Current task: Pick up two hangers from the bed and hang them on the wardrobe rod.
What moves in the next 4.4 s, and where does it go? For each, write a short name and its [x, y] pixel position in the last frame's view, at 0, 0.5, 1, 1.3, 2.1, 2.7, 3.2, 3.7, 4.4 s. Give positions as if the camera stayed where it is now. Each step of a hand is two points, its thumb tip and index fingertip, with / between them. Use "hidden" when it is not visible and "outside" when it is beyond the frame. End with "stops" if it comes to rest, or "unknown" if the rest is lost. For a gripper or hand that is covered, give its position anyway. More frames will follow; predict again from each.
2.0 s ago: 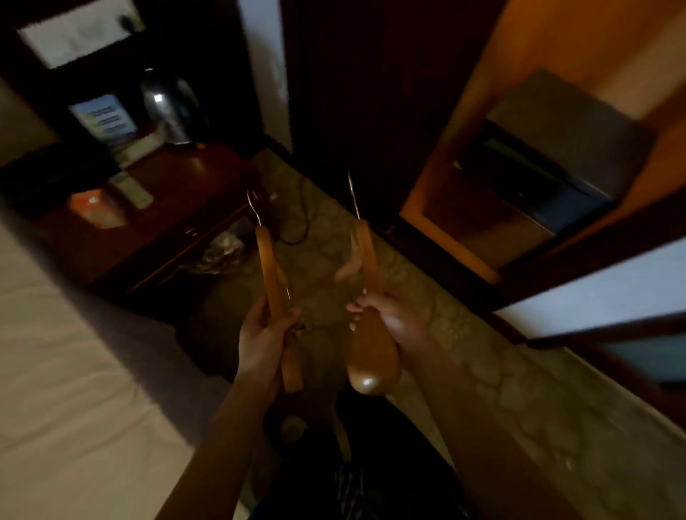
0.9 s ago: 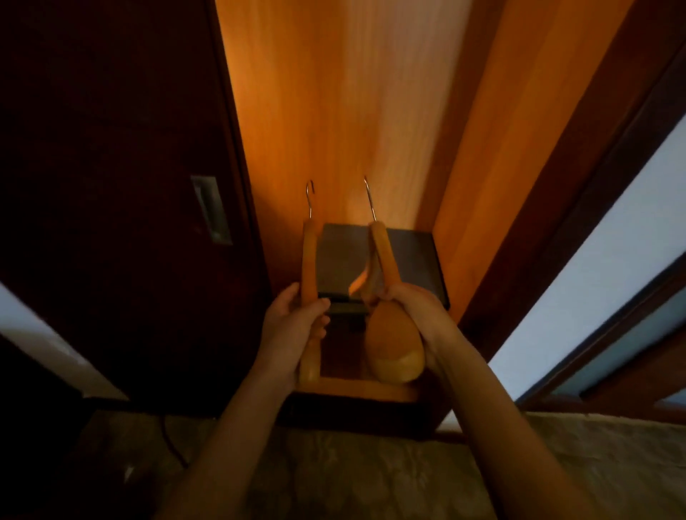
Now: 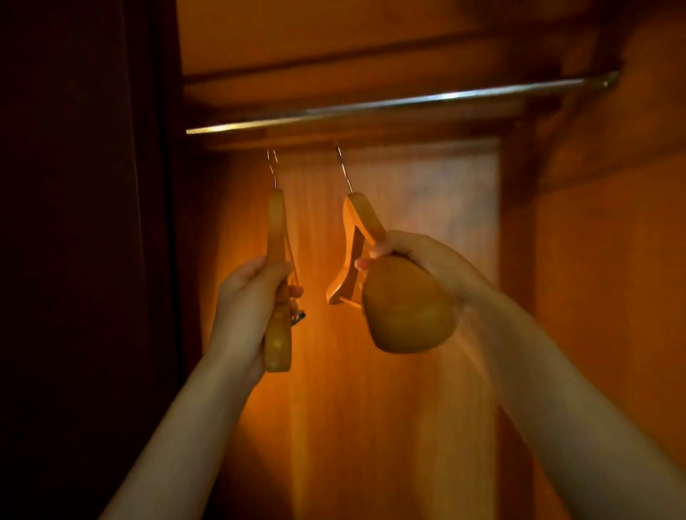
wide-shouldered wooden hanger: [372, 231] [330, 184] [304, 175] [289, 171] [297, 204] hidden hidden hidden hidden
wooden hanger with metal clips: [277, 238] [252, 163] [249, 177] [250, 176] [259, 195] hidden hidden hidden hidden
left hand: [290, 262]/[295, 259] [264, 175]/[271, 180] [265, 185]/[274, 191] [266, 190]/[275, 195] [261, 226]/[247, 216] [342, 511]/[349, 507] outside outside unknown
right hand: [369, 251]/[364, 253] [331, 206]/[324, 211] [299, 197]/[295, 199] [284, 194]/[280, 197] [306, 216]/[295, 219] outside outside unknown

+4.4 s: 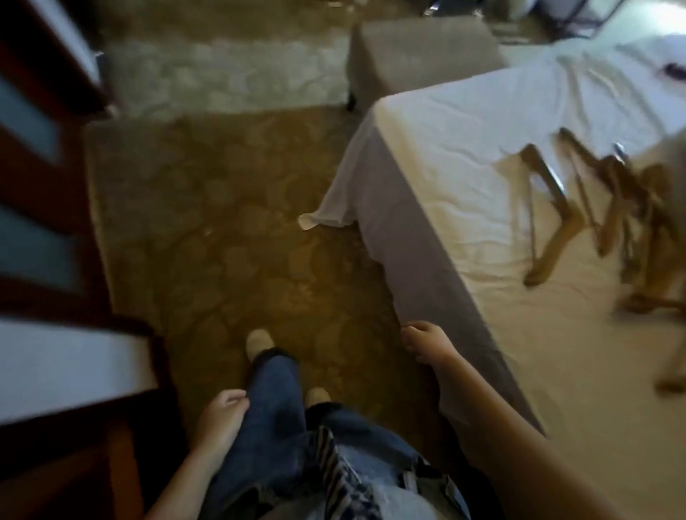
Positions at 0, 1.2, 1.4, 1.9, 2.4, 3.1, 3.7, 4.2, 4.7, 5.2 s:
thick wooden hanger with bar: [570, 219] [570, 219] [570, 219] [570, 219] [564, 220] [569, 228] [587, 297] [607, 345] [601, 354] [604, 356]
left hand: [247, 399]/[249, 395] [464, 207]/[456, 212] [483, 184]/[476, 189] [551, 153]/[548, 157] [565, 145]/[574, 143] [580, 145]/[587, 144] [662, 188]/[671, 192] outside outside outside
right hand: [402, 331]/[399, 329] [551, 308]/[542, 302] [579, 273]/[574, 269] [588, 230]/[585, 228] [561, 169]/[553, 177] [564, 179]/[561, 183] [598, 242]/[588, 246] [616, 288]/[612, 288] [616, 302]/[611, 307] [620, 303]/[611, 307]

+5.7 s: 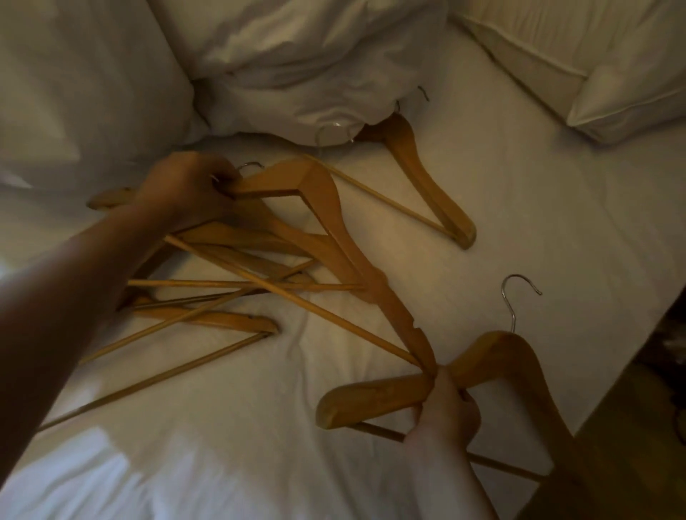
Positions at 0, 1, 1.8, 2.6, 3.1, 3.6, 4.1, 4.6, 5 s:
thick wooden hanger with bar: [504, 356] outside hidden hidden hidden hidden hidden hidden hidden
thin notched wooden hanger: [309, 178] hidden outside outside outside hidden hidden hidden hidden
right hand: [429, 364]/[429, 362] outside unknown

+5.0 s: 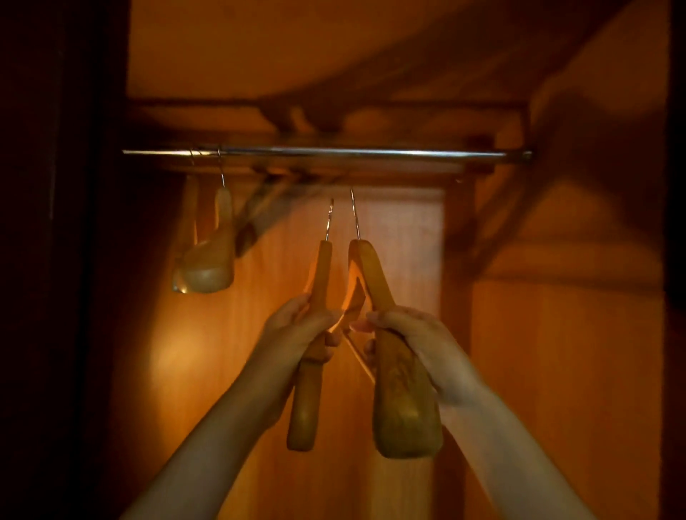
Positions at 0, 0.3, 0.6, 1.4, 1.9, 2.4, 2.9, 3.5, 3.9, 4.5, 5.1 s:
thick wooden hanger with bar: [375, 284] [349, 242] [335, 226] [304, 210] [281, 220] [285, 240] hidden hidden hidden hidden hidden
thin notched wooden hanger: [320, 287] [283, 235] [269, 202] [258, 202] [249, 207] [256, 232] hidden hidden hidden hidden hidden
left hand: [339, 309]/[342, 297] [301, 250]/[306, 241] [285, 213]/[285, 207] [271, 210]/[275, 211] [258, 212]/[261, 217] [250, 250]/[251, 241] outside outside outside unknown
right hand: [361, 323]/[352, 320] [331, 278]/[324, 277] [324, 258]/[313, 260] [292, 234]/[283, 238] [271, 237]/[262, 235] [289, 246]/[276, 246] outside unknown

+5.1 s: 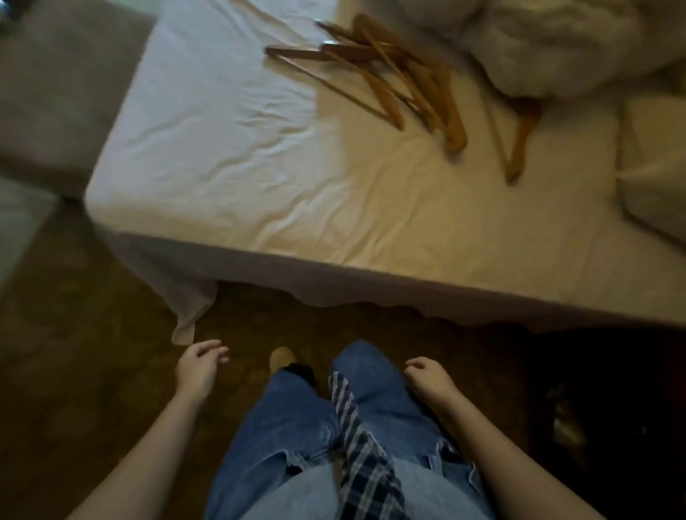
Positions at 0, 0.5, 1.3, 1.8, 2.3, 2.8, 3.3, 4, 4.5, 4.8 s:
thick wooden hanger with bar: [527, 110] [527, 110] [527, 110] [525, 107] [527, 133] [533, 145] [533, 154] [536, 127] [545, 100] [529, 113]
thick wooden hanger with bar: [427, 73] [427, 73] [427, 73] [427, 73] [427, 73] [427, 73] [425, 75] [408, 65] [397, 60] [392, 78]
left hand: [217, 349]/[220, 342] [298, 250]/[298, 250] [401, 76]/[406, 74] [419, 74]/[426, 68] [431, 87]/[437, 80] [441, 68]/[443, 57] [409, 47]/[409, 33] [380, 46]/[380, 41] [371, 74]/[370, 75] [388, 95]/[384, 96]
right hand: [405, 373]/[402, 368] [440, 287]/[434, 289] [504, 97]/[505, 106] [489, 109]/[497, 122] [488, 157]/[485, 175] [492, 102]/[487, 119] [489, 98]/[490, 142] [483, 97]/[484, 105] [496, 77]/[492, 89] [488, 109]/[476, 113]

